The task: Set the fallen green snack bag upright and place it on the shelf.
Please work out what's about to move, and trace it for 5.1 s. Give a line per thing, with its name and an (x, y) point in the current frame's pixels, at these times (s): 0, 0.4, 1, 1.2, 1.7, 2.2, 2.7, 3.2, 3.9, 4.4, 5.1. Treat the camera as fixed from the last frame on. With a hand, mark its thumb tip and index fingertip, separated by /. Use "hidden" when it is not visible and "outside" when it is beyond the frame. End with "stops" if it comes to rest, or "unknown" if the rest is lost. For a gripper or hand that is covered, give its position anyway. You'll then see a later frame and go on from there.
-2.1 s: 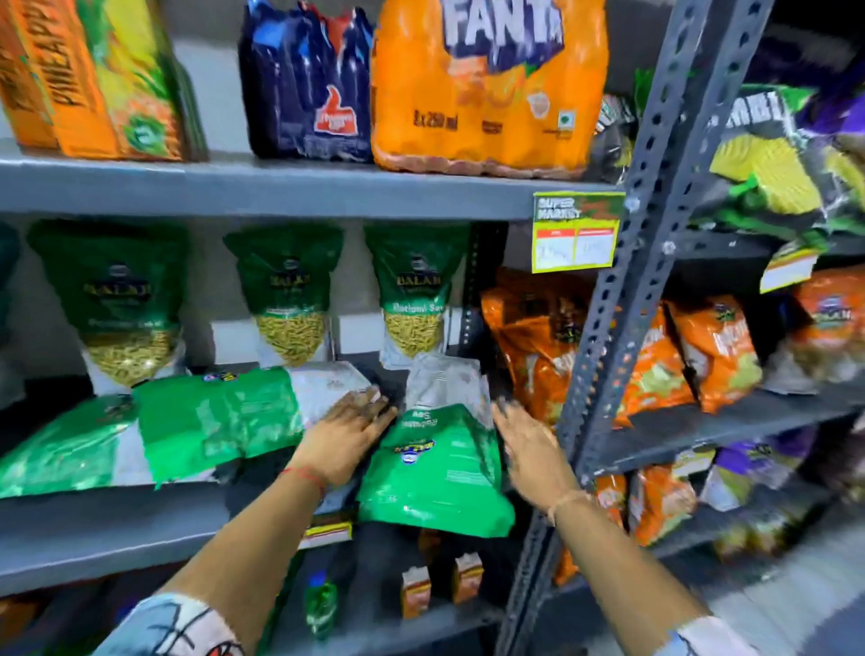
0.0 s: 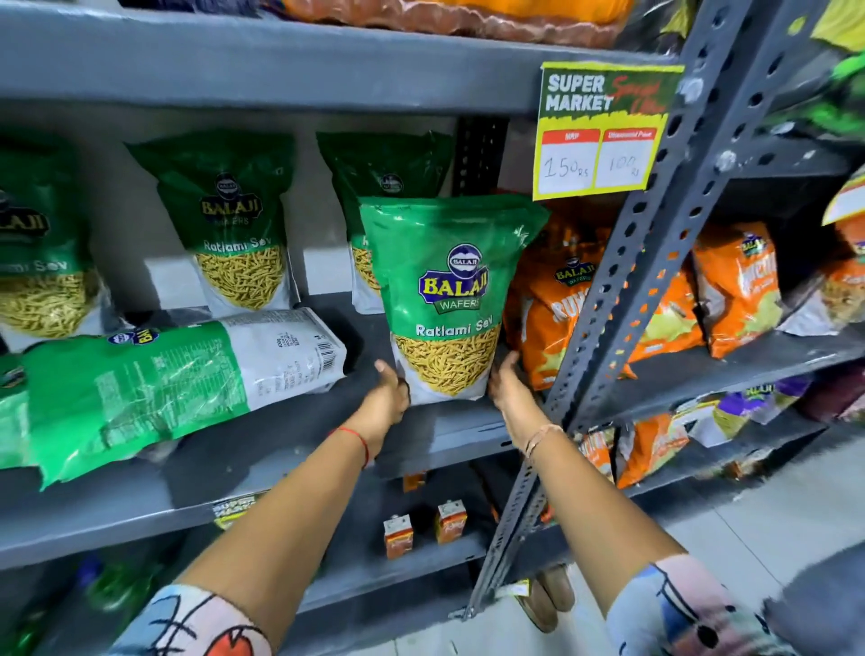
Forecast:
green Balaji Ratlami Sev bag: (447, 298) (452, 303) (461, 315) stops
green Balaji Ratlami Sev bag: (178, 383) (178, 383) (178, 383) (178, 383) (185, 383) (217, 307) (268, 300) (242, 289) (285, 299) (280, 324) (272, 334)

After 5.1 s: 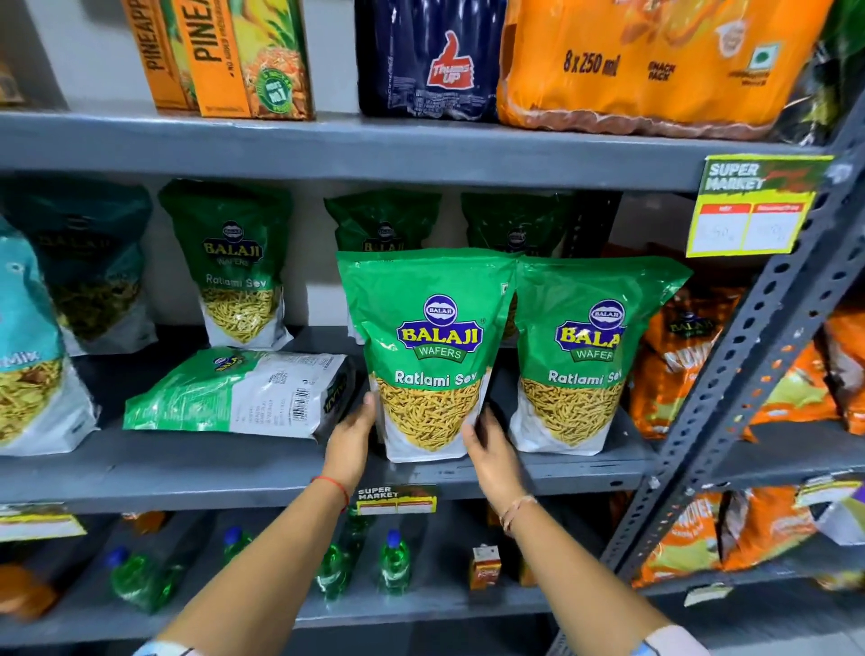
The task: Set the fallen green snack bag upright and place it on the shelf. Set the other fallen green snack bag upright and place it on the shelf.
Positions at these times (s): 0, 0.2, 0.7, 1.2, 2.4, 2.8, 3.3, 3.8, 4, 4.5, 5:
green Balaji Ratlami Sev bag: (239, 394) (239, 394) (221, 389) (229, 388) (250, 325) (262, 339) (271, 320) (255, 345) (251, 350) (237, 348) (166, 341)
left hand: (377, 395)/(391, 406) (325, 438)/(342, 450) (213, 404)/(267, 398) (226, 386)/(286, 374) (187, 361)/(232, 370) (189, 367)/(228, 384) (230, 355)/(243, 362) (209, 380)/(232, 384) (210, 387)/(228, 404) (223, 451)/(219, 415) (156, 436)/(159, 403)
right hand: (462, 426)/(477, 406) (404, 480)/(423, 433) (235, 317)/(266, 341) (265, 336)/(316, 334) (296, 387)/(303, 379) (246, 416)/(295, 365) (303, 399)/(314, 373) (295, 422)/(306, 399) (291, 429)/(301, 403) (273, 442)/(279, 410) (210, 422)/(226, 390)

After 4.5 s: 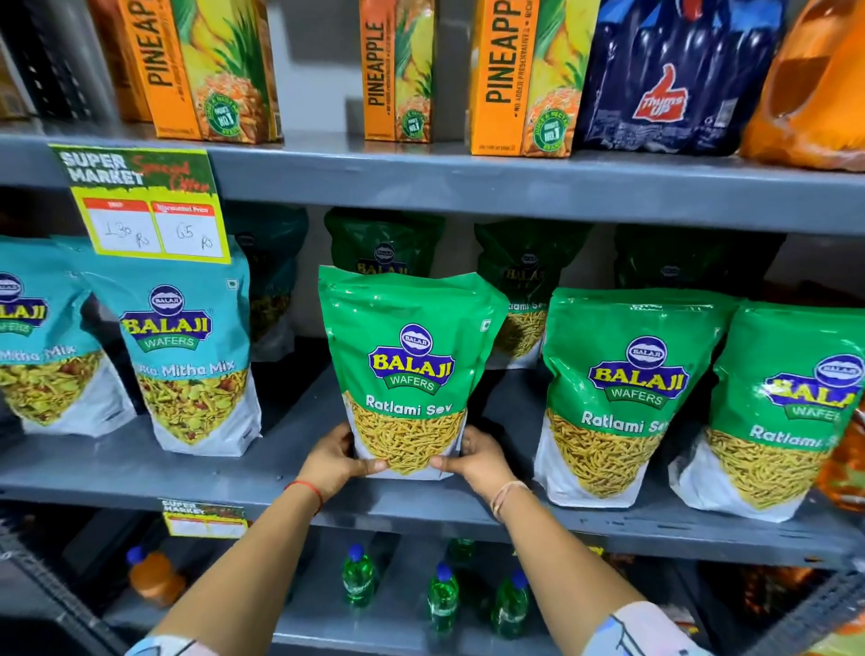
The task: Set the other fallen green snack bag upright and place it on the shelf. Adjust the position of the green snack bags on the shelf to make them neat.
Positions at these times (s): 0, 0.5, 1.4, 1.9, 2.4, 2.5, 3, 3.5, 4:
green Balaji Ratlami Sev bag: (622, 395) (622, 395) (622, 395) (622, 395) (607, 394) (594, 392) (527, 379) (534, 380) (533, 380)
green Balaji Ratlami Sev bag: (408, 372) (345, 361) (347, 366) (327, 367) stops
left hand: (383, 473)/(375, 435) (319, 450)/(314, 417) (277, 383)/(284, 381) (472, 462)/(464, 466) (594, 489)/(543, 439) (576, 487)/(535, 437) (493, 459)/(480, 418) (463, 353)/(478, 348) (441, 381)/(458, 392)
right hand: (429, 468)/(431, 435) (371, 442)/(380, 410) (412, 390)/(412, 378) (597, 511)/(594, 515) (609, 479)/(621, 435) (594, 473)/(607, 433) (541, 451)/(546, 413) (593, 360)/(596, 355) (594, 410)/(597, 387)

